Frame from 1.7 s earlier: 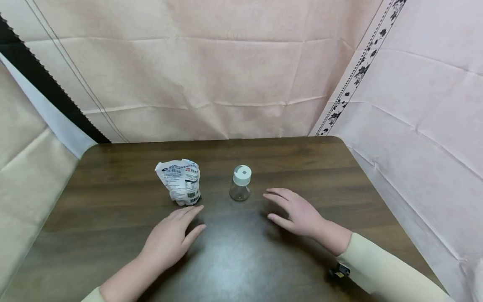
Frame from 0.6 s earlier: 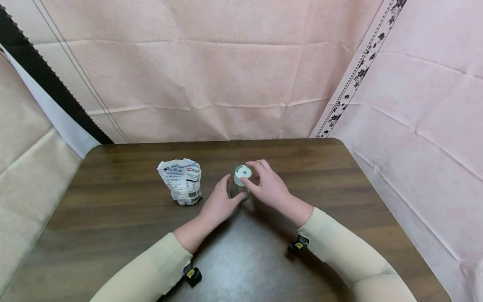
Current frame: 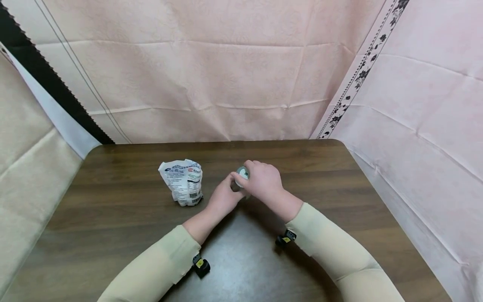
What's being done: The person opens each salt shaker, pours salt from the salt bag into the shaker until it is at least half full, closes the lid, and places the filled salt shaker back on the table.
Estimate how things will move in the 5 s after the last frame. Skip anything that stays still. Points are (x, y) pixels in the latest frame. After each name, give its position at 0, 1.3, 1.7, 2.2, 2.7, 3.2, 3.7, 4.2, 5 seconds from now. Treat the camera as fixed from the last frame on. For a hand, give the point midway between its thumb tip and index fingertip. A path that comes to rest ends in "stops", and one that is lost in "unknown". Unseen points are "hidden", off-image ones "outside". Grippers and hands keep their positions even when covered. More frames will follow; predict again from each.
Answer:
right hand: (238, 173) (238, 176) (237, 176) (234, 174) (234, 178) (237, 182) (236, 175) (236, 177) (238, 179)

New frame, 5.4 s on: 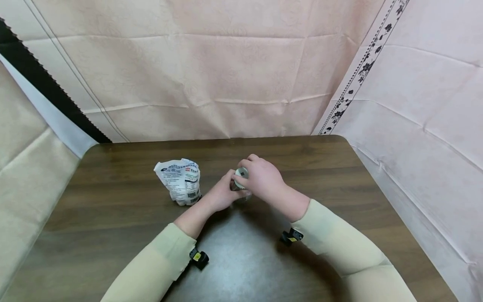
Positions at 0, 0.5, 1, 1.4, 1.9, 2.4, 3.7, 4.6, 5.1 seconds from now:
pale green shaker lid: (241, 176) (242, 177) (242, 179) (243, 176) (242, 175) (256, 167) (270, 189) (273, 188) (271, 195)
left hand: (245, 183) (243, 185) (244, 182) (245, 184) (244, 183) (244, 183) (245, 182) (238, 185) (225, 200)
right hand: (235, 173) (234, 177) (236, 178) (235, 174) (235, 172) (250, 164) (263, 188) (264, 183) (256, 194)

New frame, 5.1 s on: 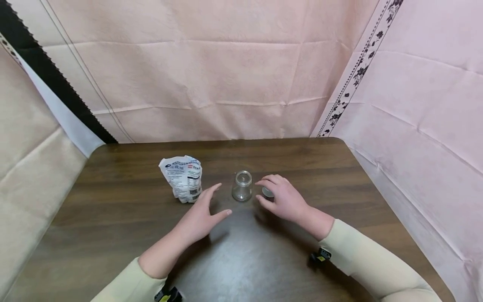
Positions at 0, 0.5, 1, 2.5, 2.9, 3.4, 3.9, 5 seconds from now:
white printed salt bag: (183, 178) (183, 178) (183, 178) (184, 180) (190, 179) (200, 176) (211, 172) (215, 170)
left hand: (225, 196) (199, 202) (174, 199) (188, 187) (192, 188) (197, 189) (200, 186) (196, 179)
right hand: (254, 191) (239, 191) (211, 169) (175, 165) (181, 162) (197, 158) (219, 155) (236, 158)

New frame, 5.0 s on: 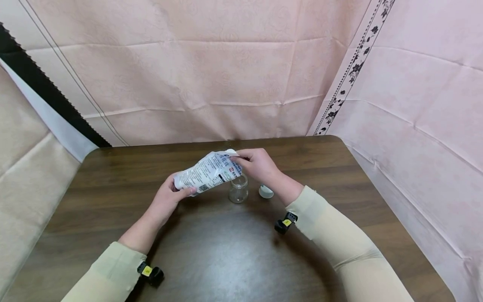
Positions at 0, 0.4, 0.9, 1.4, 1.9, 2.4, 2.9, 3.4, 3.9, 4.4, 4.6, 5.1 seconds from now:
left hand: (190, 181) (188, 178) (188, 175) (187, 173) (188, 172) (189, 170) (189, 168) stops
right hand: (229, 160) (231, 162) (232, 162) (234, 163) (237, 164) (238, 164) (239, 165) stops

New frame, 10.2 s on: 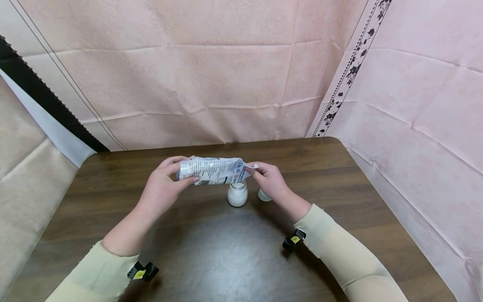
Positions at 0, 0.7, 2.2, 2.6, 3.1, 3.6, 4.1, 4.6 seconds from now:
left hand: (196, 170) (198, 172) (194, 169) (193, 171) (192, 172) (190, 175) (189, 177) (189, 181)

